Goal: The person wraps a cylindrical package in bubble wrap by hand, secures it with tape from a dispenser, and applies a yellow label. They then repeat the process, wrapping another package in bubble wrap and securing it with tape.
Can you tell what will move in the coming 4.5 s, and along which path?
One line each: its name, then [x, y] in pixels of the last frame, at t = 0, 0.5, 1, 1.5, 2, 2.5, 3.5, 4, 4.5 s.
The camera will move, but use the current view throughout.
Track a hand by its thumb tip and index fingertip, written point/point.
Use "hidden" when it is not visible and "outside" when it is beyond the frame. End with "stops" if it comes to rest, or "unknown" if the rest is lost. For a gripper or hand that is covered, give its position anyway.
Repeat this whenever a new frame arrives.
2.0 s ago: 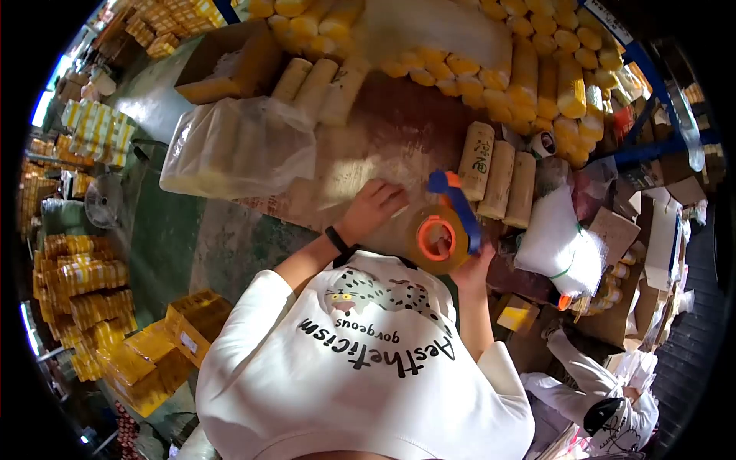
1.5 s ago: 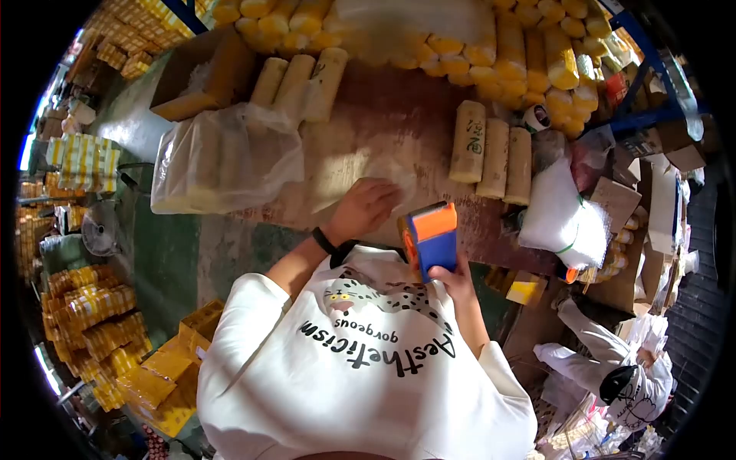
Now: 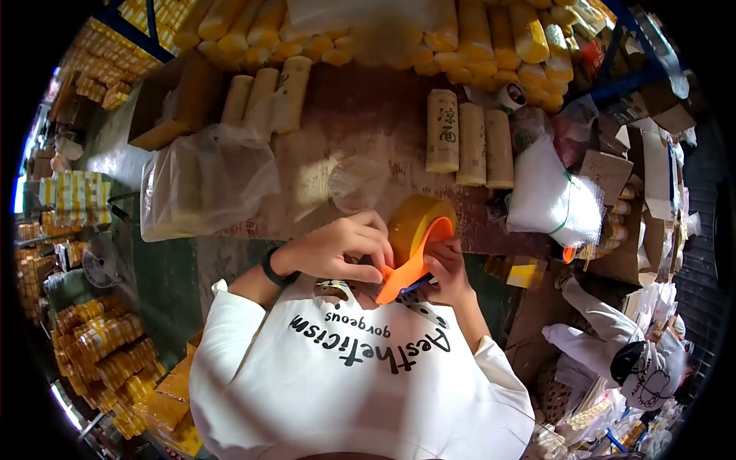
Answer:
blue and orange tape dispenser: [416, 247] [406, 246] [406, 247] [417, 242] [399, 238] [415, 247] [412, 254] [413, 211] [430, 201]
strip of yellow tape: hidden hidden hidden hidden hidden hidden hidden [446, 273] [409, 197]
left hand: [379, 281]/[378, 268] [376, 251]/[380, 247] [380, 229]/[378, 223] [375, 283]/[379, 260] [362, 247]/[369, 248] [337, 223]/[330, 224] [389, 234]/[392, 226] [442, 279]/[449, 268] [398, 193]/[400, 173]
right hand: [422, 284]/[419, 261] [411, 278]/[415, 248] [410, 279]/[419, 248] [416, 271]/[416, 247] [404, 269]/[405, 239] [418, 275]/[425, 235] [417, 277]/[425, 253] [433, 214]/[425, 220] [421, 206]/[434, 191]

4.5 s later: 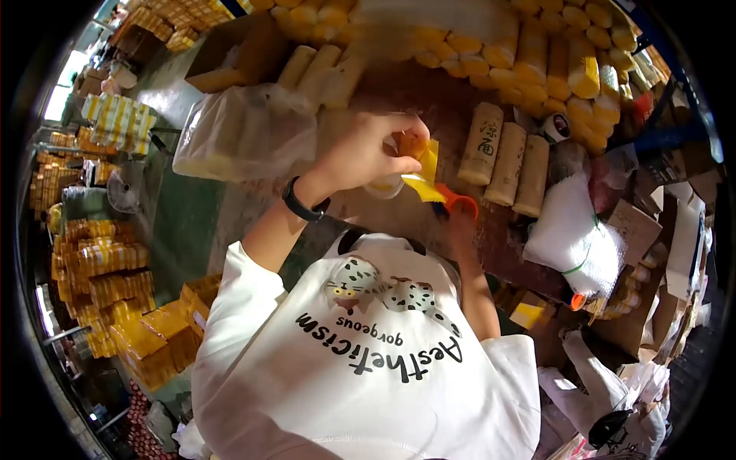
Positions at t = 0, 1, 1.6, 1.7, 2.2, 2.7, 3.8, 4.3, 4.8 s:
bubble-wrapped cylindrical package: [384, 181] [388, 169] [381, 169] [385, 165] [387, 158] [390, 154] [393, 174] [401, 170] [400, 167]
strip of yellow tape: [424, 170] [454, 116] [401, 115] [402, 142] [407, 199] [386, 181] [393, 148] [424, 152] [423, 161]
left hand: [415, 164]/[421, 145] [377, 166]/[378, 156] [378, 179]/[382, 167] [379, 178]/[385, 168] [386, 161]/[388, 147] [380, 177]/[387, 163] [390, 183]/[393, 175] [394, 180]/[397, 171] [406, 163]/[405, 154]
right hand: [444, 209]/[460, 197] [405, 166]/[440, 129] [398, 169]/[399, 145] [412, 176]/[413, 157] [417, 204]/[415, 184] [393, 180]/[393, 173] [403, 140]/[400, 138] [436, 159]/[434, 142] [442, 158]/[438, 147]

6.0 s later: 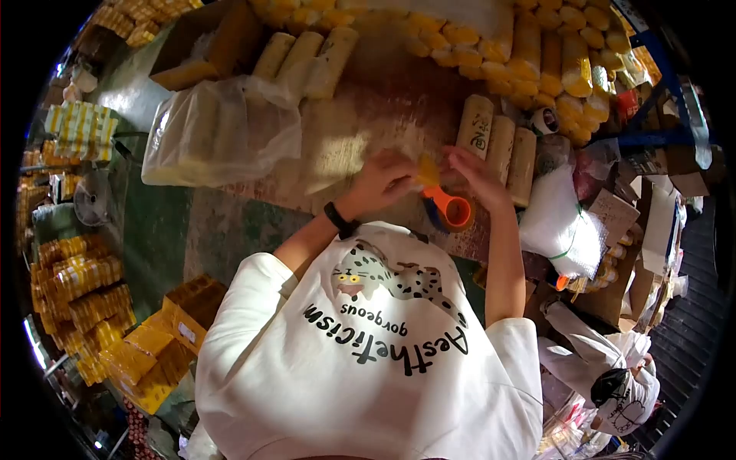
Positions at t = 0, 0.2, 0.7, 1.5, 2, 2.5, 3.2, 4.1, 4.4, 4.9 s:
blue and orange tape dispenser: [447, 210] [447, 210] [447, 210] [447, 210] [447, 210] [447, 210] [447, 210] [444, 193] [419, 185] [392, 162]
bubble-wrapped cylindrical package: [399, 175] [399, 174] [405, 180] [389, 186] [392, 181] [402, 175] [404, 165] [376, 135] [372, 122] [372, 122]
strip of yellow tape: [428, 171] [428, 173] [451, 179] [416, 202] [412, 182] [413, 171] [406, 173] hidden hidden hidden
left hand: [412, 180]/[413, 174] [412, 183]/[413, 177] [419, 199]/[426, 178] [401, 198]/[408, 193] [399, 200]/[406, 198] [402, 197]/[406, 192] [401, 183]/[418, 153] [393, 152]/[395, 135] [396, 157]/[404, 164] [371, 106]/[382, 128]
right hand: [450, 157]/[446, 153] [444, 164]/[436, 166] [478, 195]/[488, 193] [428, 187]/[431, 182] [417, 169]/[423, 163] [414, 181]/[430, 161] [400, 215]/[392, 195] [434, 220]/[448, 201] [418, 215]/[431, 190] [400, 185]/[415, 170]

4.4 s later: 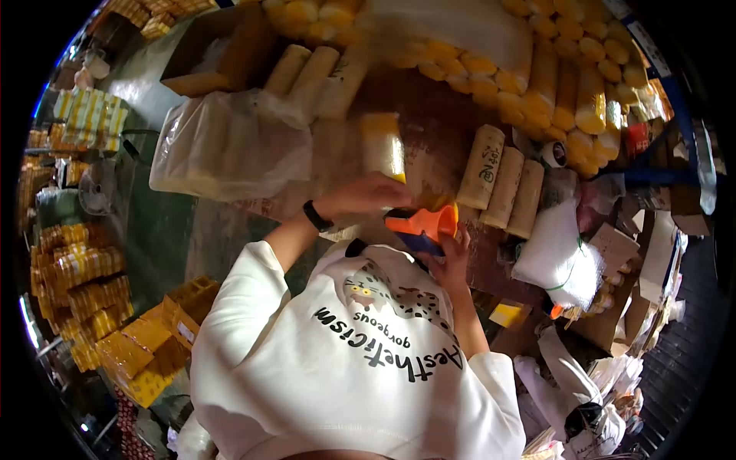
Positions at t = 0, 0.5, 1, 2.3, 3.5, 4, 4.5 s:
blue and orange tape dispenser: [425, 224] [379, 144] [380, 136] [377, 99] [414, 206] [473, 211] [384, 181]
bubble-wrapped cylindrical package: [383, 149] [383, 149] [383, 149] [390, 148] [387, 159] [395, 177] [388, 165]
left hand: [406, 201]/[413, 205] [384, 140]/[393, 163] [384, 153]/[391, 154] [394, 122]/[397, 116] [399, 167]/[420, 159] [390, 207]/[436, 185] [389, 191]/[386, 171]
right hand: [422, 252]/[437, 229] [407, 223]/[423, 208] [409, 220]/[426, 207] [398, 178]/[406, 189] [400, 243]/[406, 250] [435, 248]/[437, 254] [436, 179]/[430, 186]

